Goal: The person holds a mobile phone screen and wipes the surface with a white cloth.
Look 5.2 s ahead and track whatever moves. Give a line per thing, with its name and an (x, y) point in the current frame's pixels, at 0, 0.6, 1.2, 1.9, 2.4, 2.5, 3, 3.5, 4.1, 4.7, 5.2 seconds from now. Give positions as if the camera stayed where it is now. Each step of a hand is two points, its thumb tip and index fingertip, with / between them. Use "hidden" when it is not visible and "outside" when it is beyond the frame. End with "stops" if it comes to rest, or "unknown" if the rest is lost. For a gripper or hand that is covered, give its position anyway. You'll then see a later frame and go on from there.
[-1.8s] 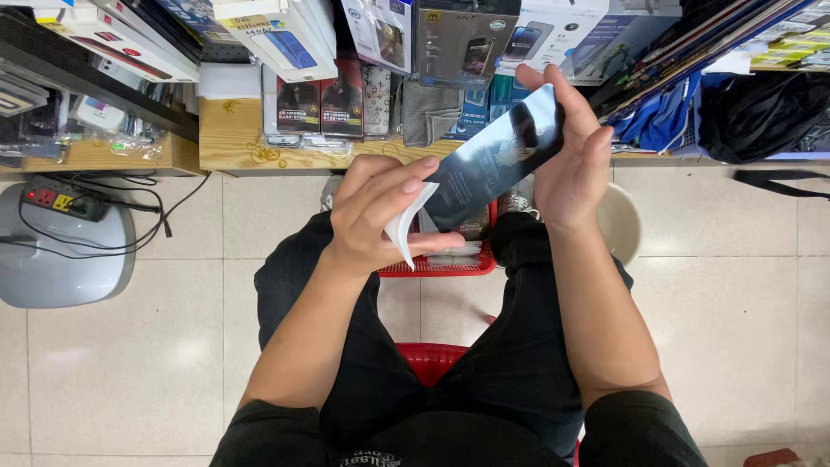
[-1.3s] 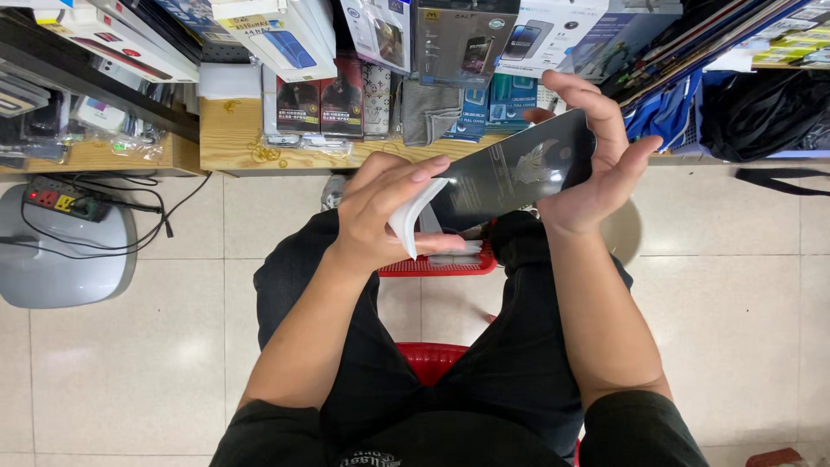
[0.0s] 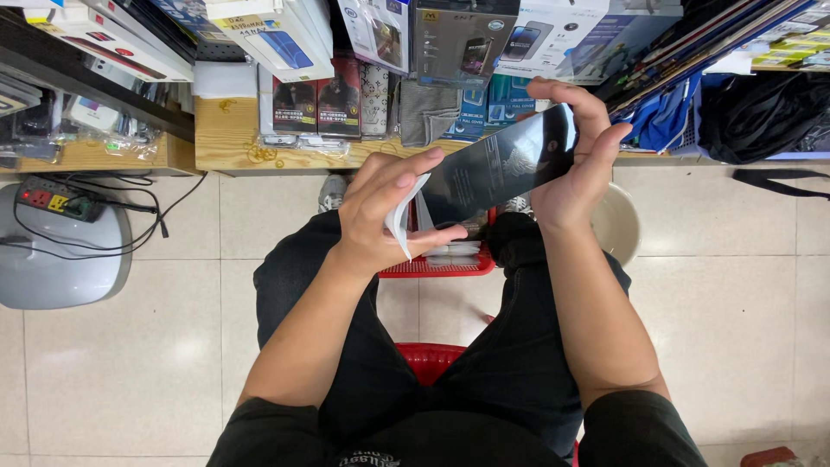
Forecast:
black glass screen protector with gold emblem: (498, 166) (499, 164) (501, 156) (498, 156) (480, 152) (468, 151) (465, 147) (439, 149) (446, 177) (438, 151) (438, 155)
white cloth-like sleeve: (403, 214) (404, 212) (399, 193) (391, 188) (364, 158) (344, 154) (348, 145) (326, 150) (394, 197) (355, 161) (369, 152)
left hand: (474, 229)/(413, 181) (474, 225)/(414, 179) (463, 213)/(407, 145) (459, 218)/(390, 135) (424, 216)/(352, 100) (404, 210)/(332, 87) (402, 194)/(354, 79) (393, 210)/(311, 85) (465, 240)/(409, 139) (398, 186)/(360, 101) (394, 182)/(368, 86)
right hand: (626, 132)/(554, 97) (625, 132)/(555, 96) (635, 148)/(563, 98) (638, 142)/(560, 94) (562, 175)/(547, 88) (528, 193)/(534, 89) (519, 201)/(537, 87) (479, 199)/(500, 96) (466, 195)/(460, 124) (460, 186)/(490, 110) (443, 198)/(475, 125)

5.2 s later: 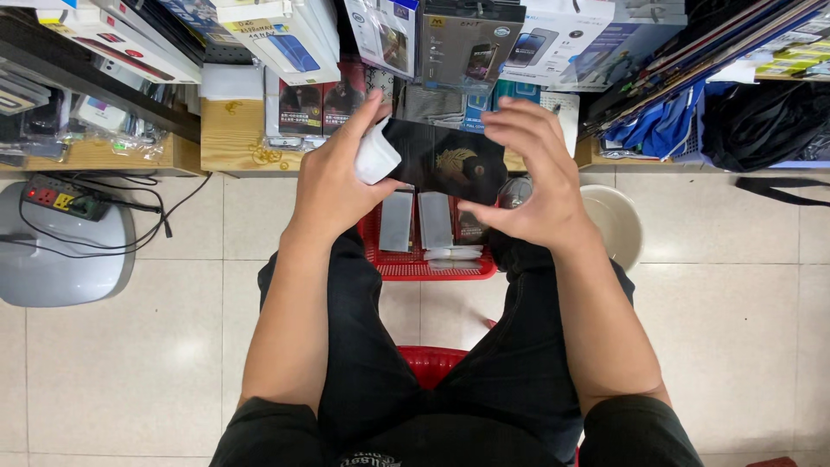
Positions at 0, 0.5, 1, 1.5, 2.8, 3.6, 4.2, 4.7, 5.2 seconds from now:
black glass screen protector with gold emblem: (444, 160) (442, 144) (443, 143) (444, 142) (443, 138) (443, 139) (445, 139) (465, 146) (523, 125)
white cloth-like sleeve: (375, 156) (352, 154) (349, 153) (348, 152) (343, 142) (347, 144) (348, 145) (364, 152) (399, 154)
left hand: (399, 185)/(376, 90) (405, 179)/(339, 92) (405, 180)/(323, 89) (405, 180)/(324, 90) (399, 173)/(318, 80) (402, 171)/(327, 87) (402, 176)/(331, 85) (416, 185)/(357, 87) (392, 155)/(404, 135)
right hand: (448, 202)/(482, 130) (469, 185)/(504, 104) (470, 184)/(505, 101) (472, 182)/(504, 103) (469, 184)/(506, 107) (468, 182)/(503, 110) (469, 180)/(507, 105) (491, 190)/(531, 97) (578, 146)/(593, 73)

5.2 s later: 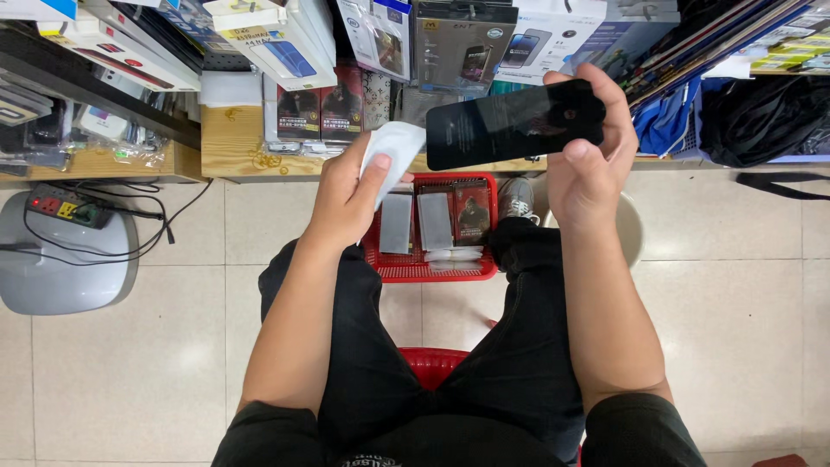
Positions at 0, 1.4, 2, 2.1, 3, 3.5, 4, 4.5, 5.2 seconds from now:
black glass screen protector with gold emblem: (515, 125) (524, 137) (522, 140) (522, 140) (519, 127) (518, 129) (515, 130) (516, 129) (523, 129)
white cloth-like sleeve: (393, 156) (396, 157) (400, 170) (392, 169) (402, 168) (403, 169) (403, 172) (401, 170) (407, 181)
left hand: (386, 157)/(398, 137) (380, 158)/(385, 160) (398, 160)/(399, 154) (399, 160)/(399, 157) (397, 165)/(401, 166) (398, 166)/(402, 167) (403, 167)/(405, 168) (402, 162)/(402, 164) (400, 160)/(406, 151)
right hand: (569, 144)/(583, 71) (615, 116)/(570, 79) (603, 123)/(563, 80) (602, 122)/(565, 79) (599, 103)/(565, 86) (588, 103)/(558, 90) (580, 104)/(555, 92) (582, 106)/(562, 90) (594, 110)/(572, 90)

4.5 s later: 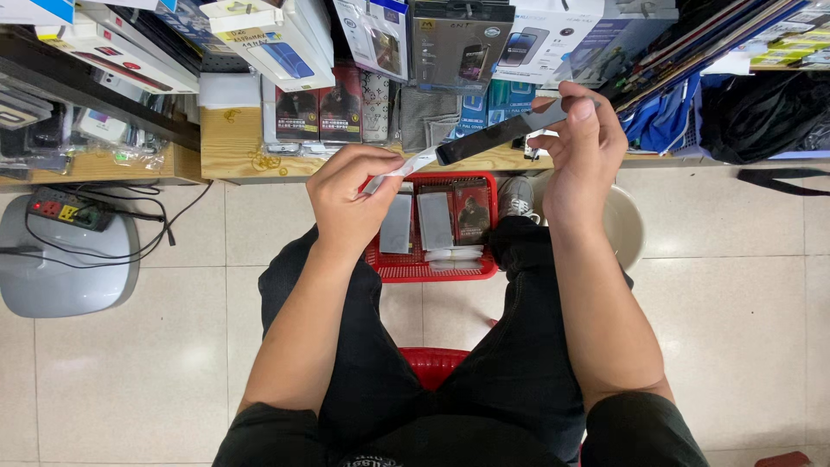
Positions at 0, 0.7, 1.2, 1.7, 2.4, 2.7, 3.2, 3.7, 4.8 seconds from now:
white cloth-like sleeve: (399, 171) (406, 182) (408, 169) (409, 169) (408, 184) (412, 203) (410, 174) stops
left hand: (401, 163)/(400, 165) (399, 161)/(405, 152) (405, 165)/(407, 163) (407, 163)/(407, 163) (386, 164)/(401, 148) (407, 166)/(407, 163) (416, 168)/(409, 170) (414, 166)/(409, 174) (420, 172)/(413, 175)
right hand: (580, 105)/(560, 90) (593, 108)/(571, 88) (589, 103)/(565, 91) (588, 101)/(561, 95) (608, 104)/(575, 87) (601, 105)/(574, 87) (584, 108)/(555, 93) (582, 106)/(559, 94) (573, 103)/(557, 96)

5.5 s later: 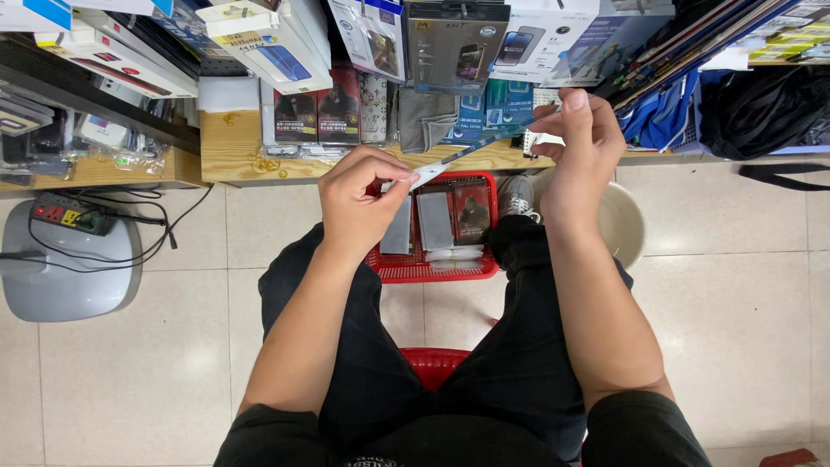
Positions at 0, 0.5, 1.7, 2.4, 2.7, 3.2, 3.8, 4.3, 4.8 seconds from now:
black glass screen protector with gold emblem: (501, 136) (501, 137) (488, 146) (491, 146) (491, 148) (478, 144) (463, 150) (447, 155) (435, 185)
white cloth-like sleeve: (415, 179) (414, 178) (400, 190) (402, 192) (401, 194) (417, 213) (415, 232) (410, 223) (410, 241)
left hand: (415, 169)/(408, 177) (410, 167)/(411, 174) (420, 174)/(425, 176) (424, 180)/(429, 173) (426, 180)/(431, 174) (432, 183)/(421, 175) (416, 172)/(417, 162) (406, 159)/(406, 155) (407, 162)/(409, 157)
right hand: (576, 95)/(558, 98) (586, 95)/(563, 96) (553, 103)/(550, 98) (534, 117)/(557, 100) (513, 131)/(556, 102) (540, 131)/(541, 90) (524, 118)/(516, 93) (505, 128)/(500, 96) (499, 130)/(482, 119)

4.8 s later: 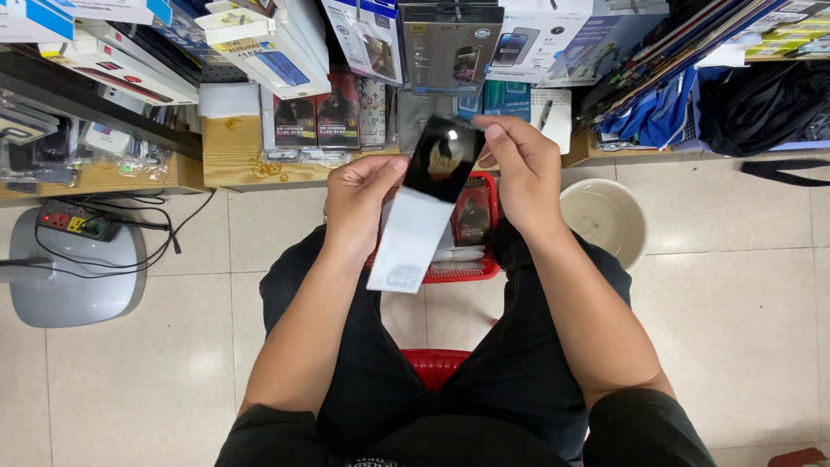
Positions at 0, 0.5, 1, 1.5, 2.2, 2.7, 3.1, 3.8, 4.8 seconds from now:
black glass screen protector with gold emblem: (432, 184) hidden hidden hidden (387, 147) (387, 146) (354, 129) (382, 125) (394, 134)
white cloth-like sleeve: (409, 240) hidden hidden hidden (390, 201) (401, 211) (394, 196) (410, 182) (405, 201)
left hand: (404, 162)/(406, 157) (368, 146)/(369, 144) (362, 150)/(367, 160) (357, 142)/(366, 148) (337, 137)/(378, 104) (332, 140)/(424, 142) (344, 144)/(359, 102) (366, 142)/(361, 149) (362, 144)/(436, 149)
right hand: (494, 129)/(478, 118) (473, 124)/(469, 118) (422, 266)/(423, 275) (424, 282)/(424, 277) (443, 193)/(418, 172) (437, 194)/(434, 178) (426, 202)/(419, 202) (424, 181)/(419, 181) (417, 193)/(418, 197)

